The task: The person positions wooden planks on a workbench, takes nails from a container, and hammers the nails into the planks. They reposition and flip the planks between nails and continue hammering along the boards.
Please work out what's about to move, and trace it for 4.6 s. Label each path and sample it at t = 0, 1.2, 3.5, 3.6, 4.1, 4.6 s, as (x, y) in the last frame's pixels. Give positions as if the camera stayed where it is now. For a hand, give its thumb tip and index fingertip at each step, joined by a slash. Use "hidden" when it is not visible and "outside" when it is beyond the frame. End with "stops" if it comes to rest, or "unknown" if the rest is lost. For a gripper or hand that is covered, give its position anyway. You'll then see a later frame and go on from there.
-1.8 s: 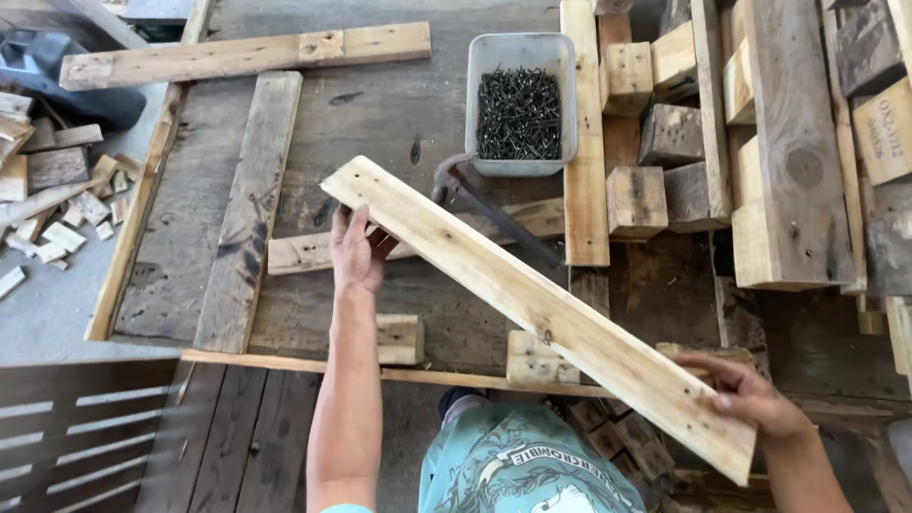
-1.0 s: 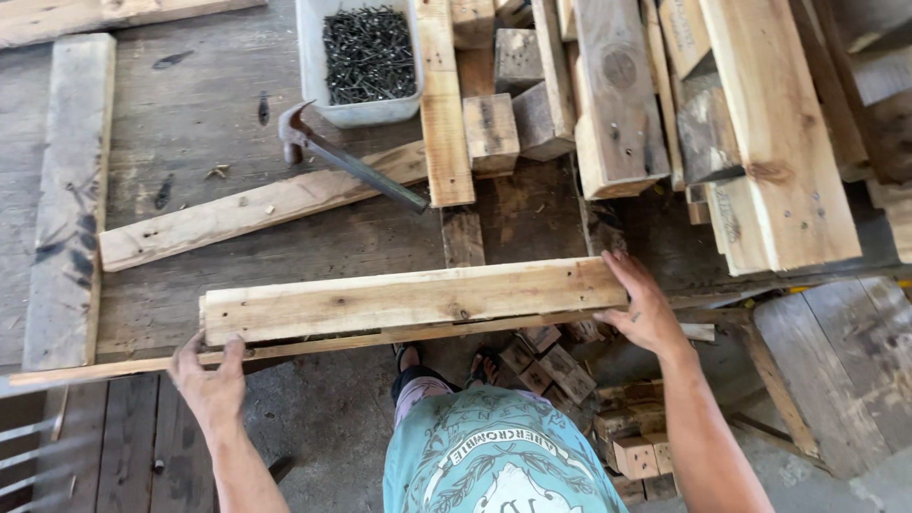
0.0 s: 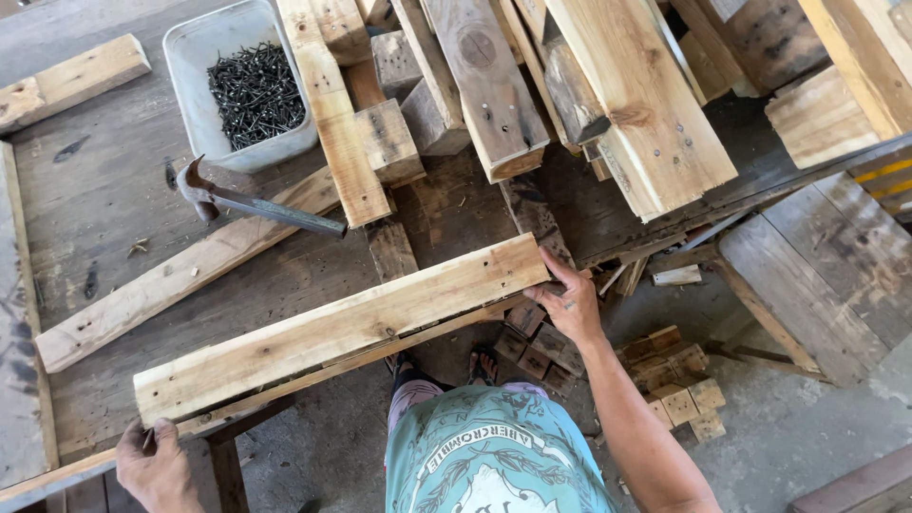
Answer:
claw hammer: (254, 205) (254, 205) (513, 322) (514, 349) (597, 399) (614, 404)
dark nail: hidden hidden hidden (270, 146) (455, 255) (495, 269)
left hand: (163, 410)/(139, 414) (130, 303)/(112, 294) (249, 122)/(259, 114) (267, 154)/(275, 146) (463, 262)/(464, 254) (502, 271)/(499, 264)
right hand: (525, 292)/(542, 247) (410, 262)/(413, 234) (473, 367)/(489, 351) (488, 380)/(504, 363) (566, 423)/(576, 408) (593, 430)/(598, 423)

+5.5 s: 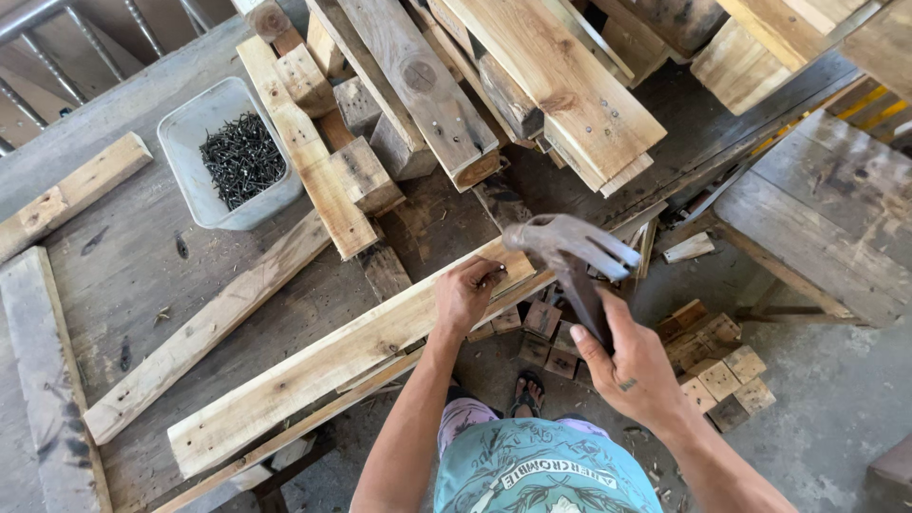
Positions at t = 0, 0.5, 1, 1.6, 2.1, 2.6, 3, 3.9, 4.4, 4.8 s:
claw hammer: (577, 285) (621, 334) (621, 400) (611, 377) (623, 372) (628, 375) (618, 356) (578, 319) (597, 335) (650, 307)
left hand: (499, 275)/(498, 267) (498, 297)/(471, 250) (476, 318)/(439, 262) (476, 320)/(441, 266) (474, 323)/(441, 270) (476, 322)/(445, 268) (470, 324)/(441, 266) (471, 319)/(446, 264) (477, 318)/(451, 264) (488, 316)/(458, 261)
right hand: (578, 335)/(587, 294) (610, 363)/(620, 333) (609, 431)/(617, 410) (604, 406)/(605, 388) (615, 398)/(617, 377) (617, 403)/(621, 385) (607, 383)/(608, 364) (571, 333)/(569, 313) (587, 352)/(587, 338) (635, 356)/(647, 326)

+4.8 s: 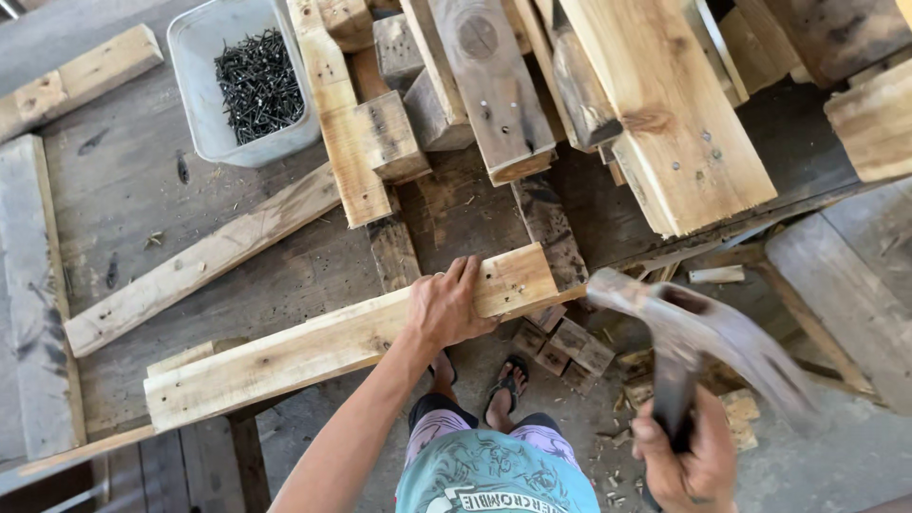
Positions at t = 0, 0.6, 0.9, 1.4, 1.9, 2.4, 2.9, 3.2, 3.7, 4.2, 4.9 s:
pale wooden plank: (356, 336) (354, 339) (348, 341) (347, 340) (347, 340) (346, 336) (346, 335) (371, 312) stops
claw hammer: (677, 370) (776, 376) (603, 343) (611, 348) (604, 343) (591, 335) (600, 321) (599, 312) (485, 394) (346, 453) (313, 448)
dark nail: hidden hidden hidden hidden hidden hidden hidden (166, 436) (145, 395) hidden hidden
wooden block: (185, 358) (185, 358) (185, 358) (185, 358) (185, 358) (185, 358) (185, 358) (185, 358) (185, 358) (205, 383) hidden
left hand: (493, 323)/(473, 256) (499, 324)/(479, 255) (500, 322)/(480, 252) (507, 323)/(483, 255) (506, 321)/(483, 255) (510, 318)/(481, 251) (418, 318)/(384, 276) (181, 411)/(157, 411) (150, 382)/(150, 369) (191, 355)/(206, 342) (173, 354)/(201, 344)
right hand: (645, 420)/(667, 390) (669, 420)/(673, 411) (595, 373)/(611, 349) (595, 371)/(614, 359) (585, 360)/(609, 351) (575, 361)/(603, 338) (584, 348)/(606, 335) (573, 336)/(590, 339) (463, 415)/(475, 421) (328, 478)/(340, 476) (302, 444)/(304, 446)

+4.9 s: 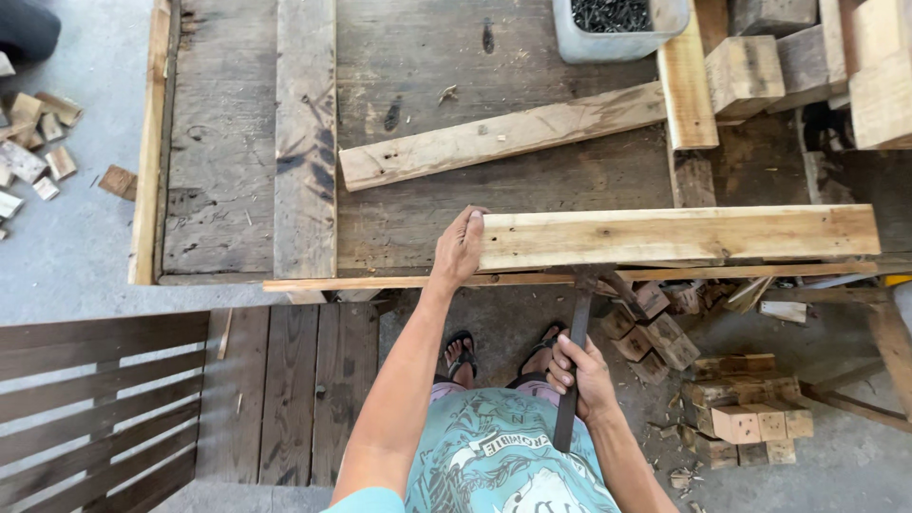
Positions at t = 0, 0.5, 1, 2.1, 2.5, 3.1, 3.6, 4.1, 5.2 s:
pale wooden plank: (677, 237) (676, 238) (672, 237) (669, 239) (670, 240) (666, 238) (660, 236) (658, 238) (671, 238)
claw hammer: (579, 342) (574, 343) (600, 346) (601, 309) (600, 309) (601, 307) (608, 309) (600, 312) (589, 315)
dark nail: hidden hidden hidden hidden hidden hidden (470, 292) (469, 296) (452, 296)
left hand: (479, 214)/(486, 215) (481, 216)/(488, 215) (480, 216)/(489, 215) (500, 283)/(476, 213) (502, 279)/(476, 217) (491, 283)/(464, 211) (493, 280)/(473, 259) (474, 280)/(473, 260) (469, 284)/(459, 271)
right hand: (565, 336)/(564, 339) (558, 340)/(560, 342) (580, 357)/(584, 355) (575, 332)/(586, 331) (573, 333)/(588, 334) (578, 331)/(594, 329) (582, 330)/(597, 321) (573, 334)/(589, 331) (570, 337)/(587, 335)

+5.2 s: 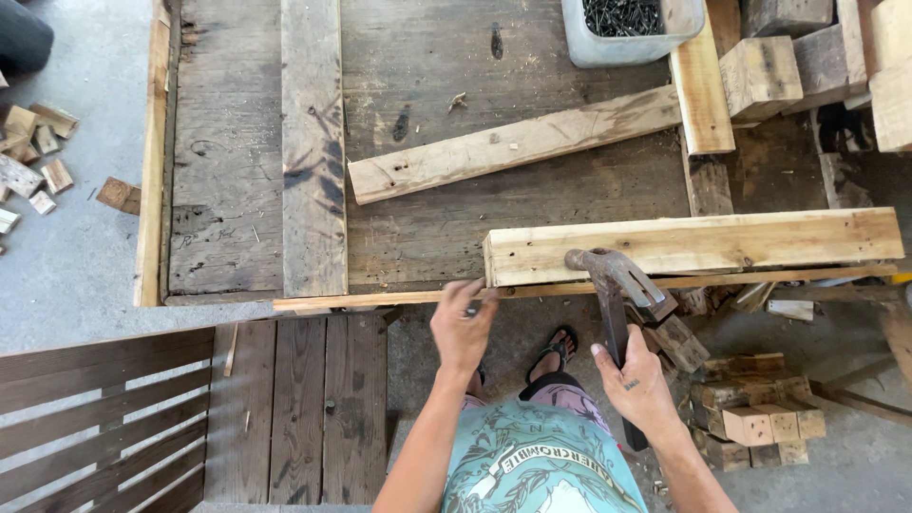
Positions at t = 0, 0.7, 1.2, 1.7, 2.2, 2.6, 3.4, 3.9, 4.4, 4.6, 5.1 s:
claw hammer: (616, 325) (606, 316) (605, 316) (682, 344) (604, 314) (606, 317) (603, 322) (624, 336) (638, 343) (704, 343) (632, 326)
dark nail: (472, 308) (538, 250) (544, 260) (545, 265) (541, 262) (540, 268) hidden hidden hidden hidden hidden
left hand: (490, 296)/(479, 282) (539, 255)/(539, 237) (545, 264)/(546, 253) (543, 269)/(542, 258) (536, 272)/(540, 253) (517, 293)/(514, 218) (521, 294)/(513, 224) (521, 289)/(487, 213) (505, 275)/(470, 243) (510, 248)/(493, 221) (512, 249)/(493, 220)
right hand: (597, 348)/(614, 345) (587, 344)/(604, 339) (587, 345)/(601, 342) (626, 362)/(643, 360) (592, 345)/(617, 346) (595, 348)/(614, 342) (592, 366)/(614, 358) (603, 367)/(619, 364) (614, 379)/(624, 376) (660, 379)/(668, 368) (620, 370)/(635, 365)

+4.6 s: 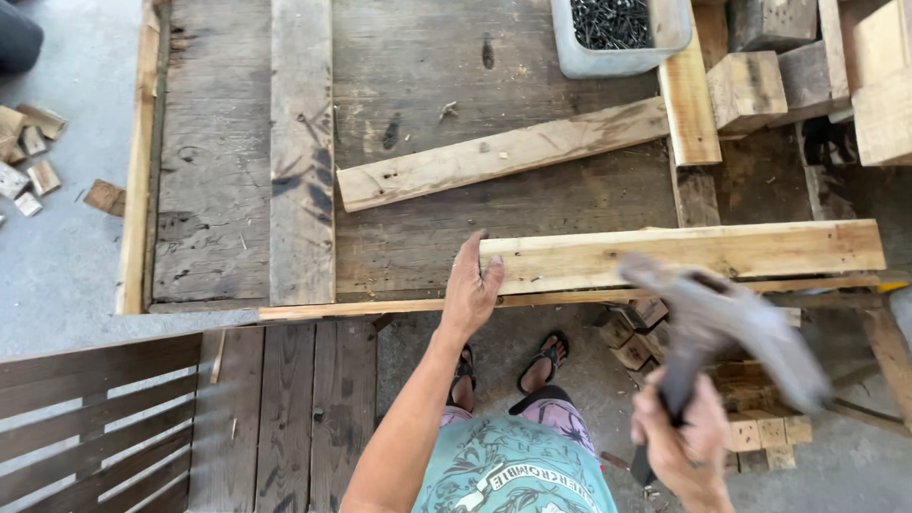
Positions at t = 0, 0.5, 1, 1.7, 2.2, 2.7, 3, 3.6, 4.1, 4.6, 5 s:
pale wooden plank: (681, 255) (682, 257) (680, 255) (683, 255) (682, 257) (676, 259) (704, 245) stops
claw hammer: (687, 356) (618, 337) (642, 330) (747, 420) (684, 379) (730, 330) (713, 300) (686, 275) (689, 269) (703, 266) (736, 292)
dark nail: hidden hidden hidden hidden hidden hidden hidden hidden hidden outside (520, 212)
left hand: (497, 258)/(481, 231) (499, 259)/(481, 229) (498, 258)/(483, 228) (499, 256)/(484, 226) (501, 253)/(486, 222) (495, 257)/(476, 222) (612, 80)/(607, 62) (601, 9)/(601, 6) outside outside (517, 218)/(508, 221)
right hand: (643, 392)/(652, 381) (606, 381)/(621, 376) (609, 371)/(629, 366) (776, 462)/(788, 408) (621, 374)/(631, 367) (710, 357)/(726, 353) (684, 299)/(696, 294) (671, 258)/(679, 257) (663, 257)/(671, 255) (688, 251)/(696, 249) (688, 273)/(697, 272)

